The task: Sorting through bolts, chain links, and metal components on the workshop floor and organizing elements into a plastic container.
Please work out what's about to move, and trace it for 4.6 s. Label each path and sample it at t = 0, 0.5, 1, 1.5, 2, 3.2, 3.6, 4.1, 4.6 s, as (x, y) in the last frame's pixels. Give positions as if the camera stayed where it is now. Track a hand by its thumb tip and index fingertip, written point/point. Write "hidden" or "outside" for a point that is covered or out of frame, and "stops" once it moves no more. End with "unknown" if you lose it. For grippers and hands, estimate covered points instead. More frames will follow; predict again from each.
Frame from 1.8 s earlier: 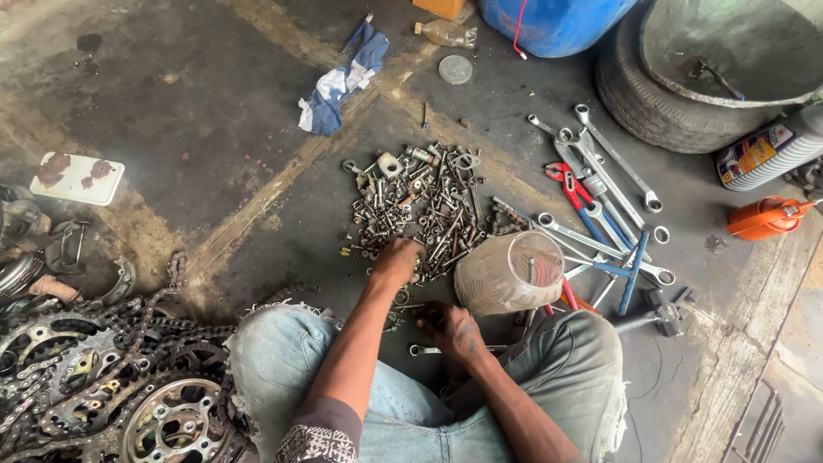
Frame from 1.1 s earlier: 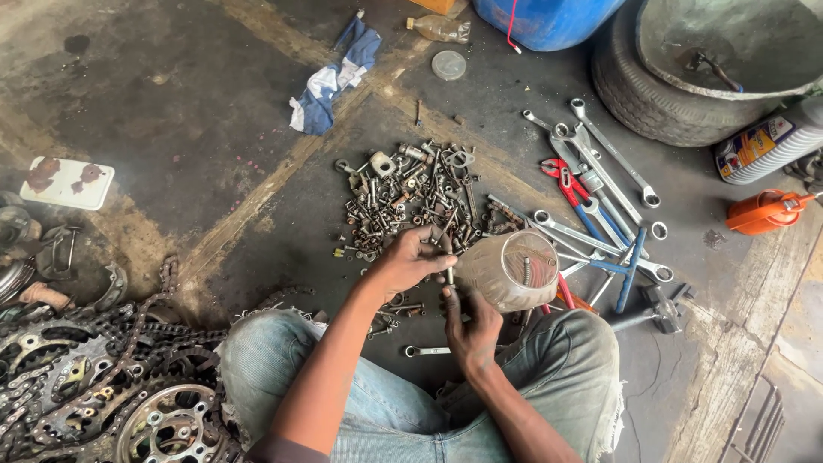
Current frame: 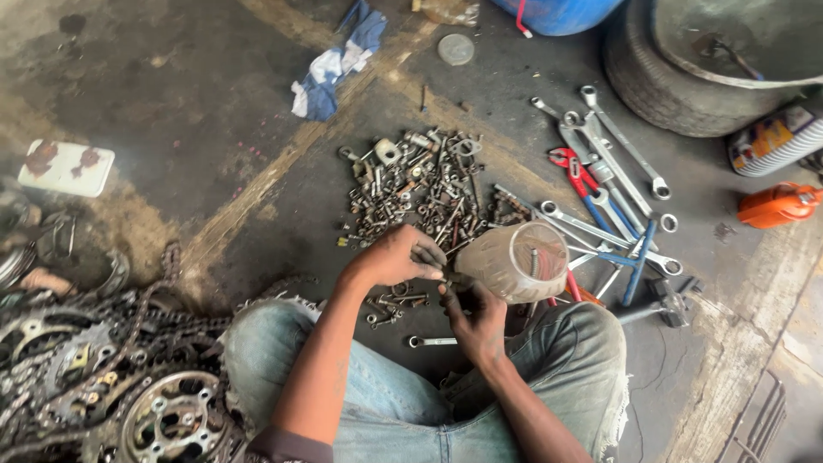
handful of bolts and nuts: (393, 305) (393, 305) (393, 305) (393, 305) (393, 305) (393, 305) (422, 305) (428, 284) (426, 286)
left hand: (440, 276)/(443, 261) (411, 253)/(421, 252) (395, 274)/(394, 274) (382, 290)/(386, 280) (390, 291)/(392, 286) (392, 281)/(408, 260) (392, 285)/(408, 248) (398, 275)/(410, 247) (404, 273)/(415, 255)
right hand: (447, 287)/(448, 285) (453, 310)/(457, 312) (431, 307)/(423, 293) (425, 308)/(431, 300) (418, 319)/(421, 300) unknown

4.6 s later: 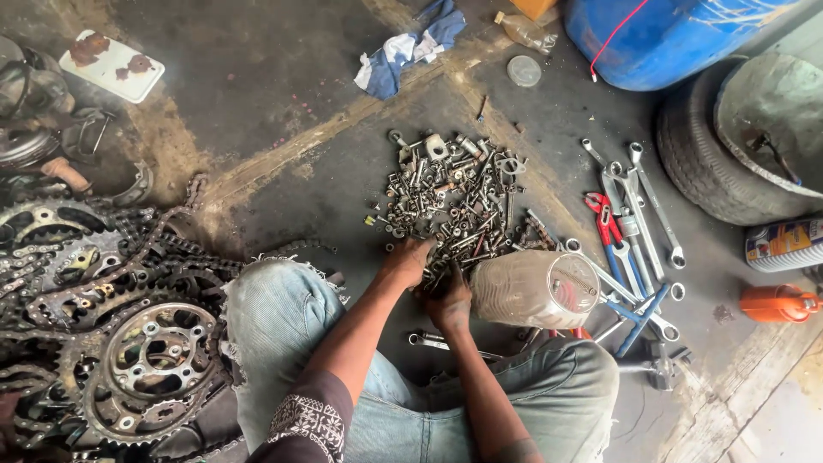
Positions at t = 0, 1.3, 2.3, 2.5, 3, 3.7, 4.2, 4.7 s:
translucent plastic jar: (534, 289) (534, 289) (534, 289) (534, 289) (512, 287) (434, 350) (442, 343) (442, 343)
handful of bolts and nuts: (438, 277) (471, 289) hidden hidden hidden hidden hidden hidden
left hand: (418, 259)/(433, 244) (407, 256)/(421, 228) (408, 249)/(433, 229) (407, 255)/(432, 228) (420, 259)/(437, 221) (436, 268)/(433, 222) (435, 276)/(433, 222) (430, 265)/(438, 228)
right hand: (417, 292)/(453, 258) (500, 262)/(485, 264) (551, 260)/(569, 262) (538, 266)/(556, 274) (512, 282)/(538, 293) (437, 400)/(449, 365) (512, 279)/(512, 269) (492, 272)/(489, 251)

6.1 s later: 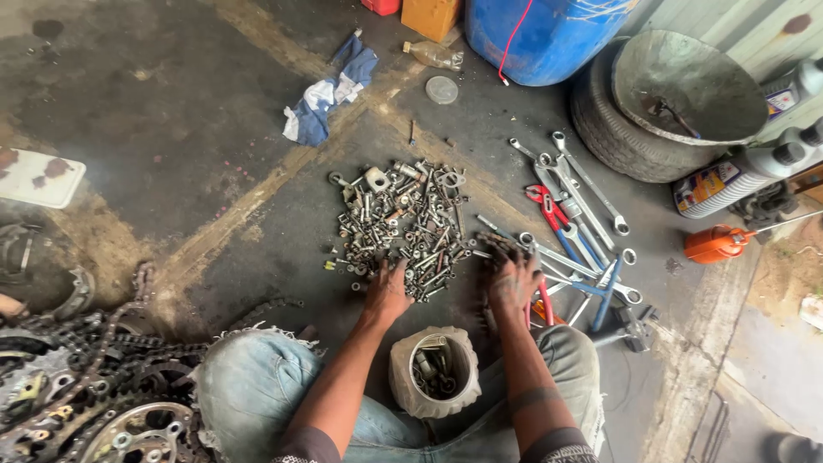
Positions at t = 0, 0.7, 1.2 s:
short rusty roller chain: (498, 253) (501, 254) (513, 259)
right hand: (500, 265)/(498, 256) (496, 271)/(511, 269) (462, 282)/(476, 257)

